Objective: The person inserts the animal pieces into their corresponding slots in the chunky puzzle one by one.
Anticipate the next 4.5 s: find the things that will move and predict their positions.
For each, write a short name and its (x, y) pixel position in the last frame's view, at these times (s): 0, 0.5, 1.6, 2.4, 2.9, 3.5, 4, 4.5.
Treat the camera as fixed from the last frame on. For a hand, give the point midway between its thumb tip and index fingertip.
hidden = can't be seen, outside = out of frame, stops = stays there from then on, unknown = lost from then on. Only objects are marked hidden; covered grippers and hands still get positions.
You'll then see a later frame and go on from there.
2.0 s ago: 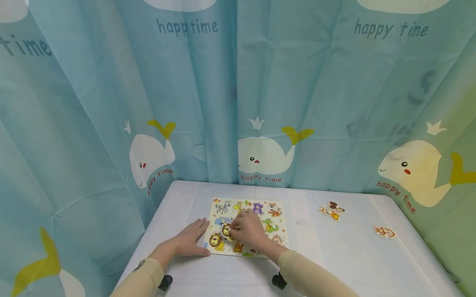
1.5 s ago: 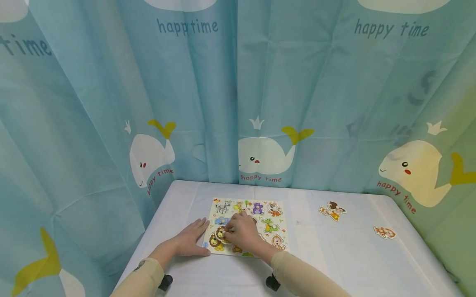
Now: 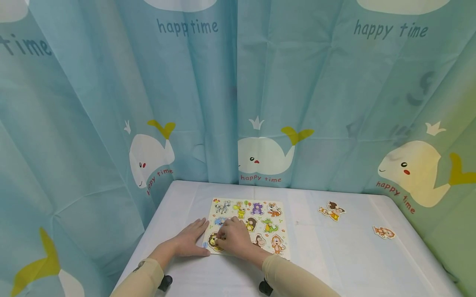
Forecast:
right hand: (216, 242) (217, 242) (227, 232) (255, 219) (275, 214) (303, 211) (319, 213) (332, 214)

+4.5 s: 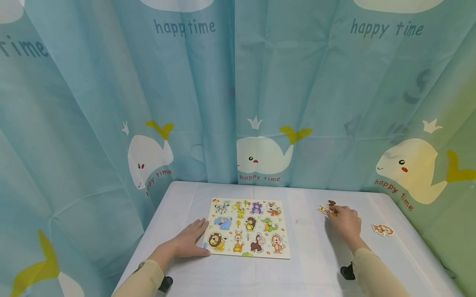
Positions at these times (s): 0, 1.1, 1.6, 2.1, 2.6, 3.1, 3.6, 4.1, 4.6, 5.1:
orange kangaroo puzzle piece: (326, 211) (327, 211) (326, 211) (326, 211) (326, 212) (326, 214) (325, 214) (325, 214) (321, 211) (304, 209)
right hand: (331, 213) (332, 213) (331, 213) (331, 213) (329, 215) (327, 216) (327, 216) (327, 216) (323, 212) (306, 209)

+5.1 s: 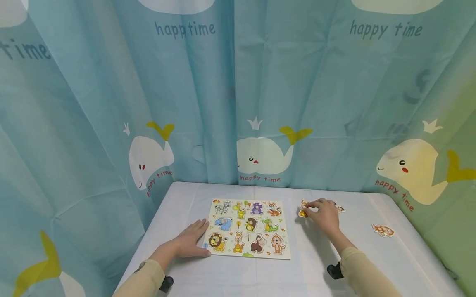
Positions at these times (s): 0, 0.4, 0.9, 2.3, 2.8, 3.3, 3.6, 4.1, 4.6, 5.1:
orange kangaroo puzzle piece: (304, 210) (291, 211) (276, 215) (248, 234) (242, 239) (240, 241) stops
right hand: (306, 210) (293, 211) (278, 216) (247, 234) (242, 239) (238, 242) stops

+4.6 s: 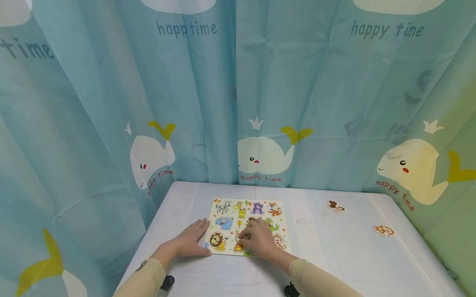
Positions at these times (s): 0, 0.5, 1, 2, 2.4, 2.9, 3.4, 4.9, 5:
right hand: (237, 242) (238, 243) (261, 217) (316, 208) (333, 211) (340, 213) stops

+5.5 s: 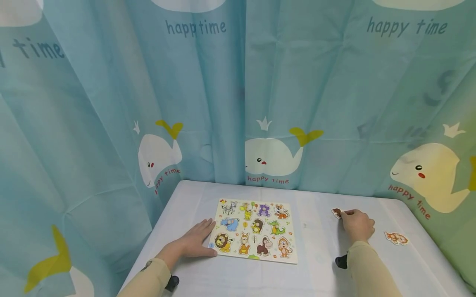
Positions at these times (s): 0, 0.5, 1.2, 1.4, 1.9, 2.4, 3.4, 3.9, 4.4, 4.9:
brown gorilla puzzle piece: (338, 214) (338, 213) (338, 214) (338, 214) (338, 213) (338, 212) (326, 207) (316, 207) (307, 209) (298, 212)
right hand: (347, 217) (347, 217) (347, 217) (347, 217) (348, 216) (347, 214) (333, 209) (323, 207) (312, 209) (302, 212)

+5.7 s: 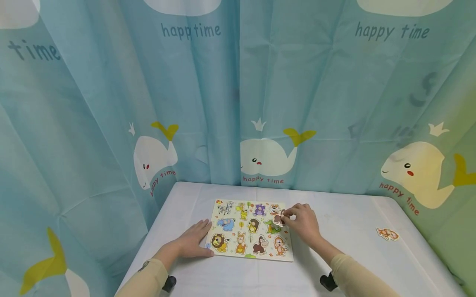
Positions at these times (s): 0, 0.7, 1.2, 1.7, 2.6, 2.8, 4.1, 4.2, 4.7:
brown gorilla puzzle piece: (280, 219) (271, 229) (266, 237) (263, 243) (260, 245) stops
right hand: (282, 219) (274, 228) (269, 235) (266, 241) (262, 245) stops

